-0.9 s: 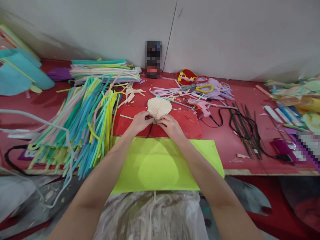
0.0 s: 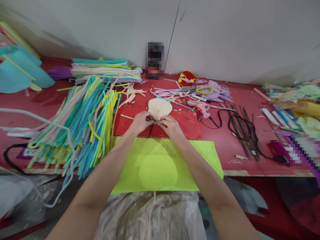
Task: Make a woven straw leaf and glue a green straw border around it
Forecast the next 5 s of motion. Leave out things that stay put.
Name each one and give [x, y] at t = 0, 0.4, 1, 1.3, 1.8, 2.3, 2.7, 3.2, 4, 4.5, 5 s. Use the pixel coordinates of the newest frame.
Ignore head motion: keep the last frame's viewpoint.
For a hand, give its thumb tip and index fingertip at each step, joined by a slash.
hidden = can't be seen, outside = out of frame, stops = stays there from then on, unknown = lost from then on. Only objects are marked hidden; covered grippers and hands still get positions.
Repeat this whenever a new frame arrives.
left hand: [153, 122]/[154, 120] [148, 114]/[150, 113] [154, 120]/[156, 120] stops

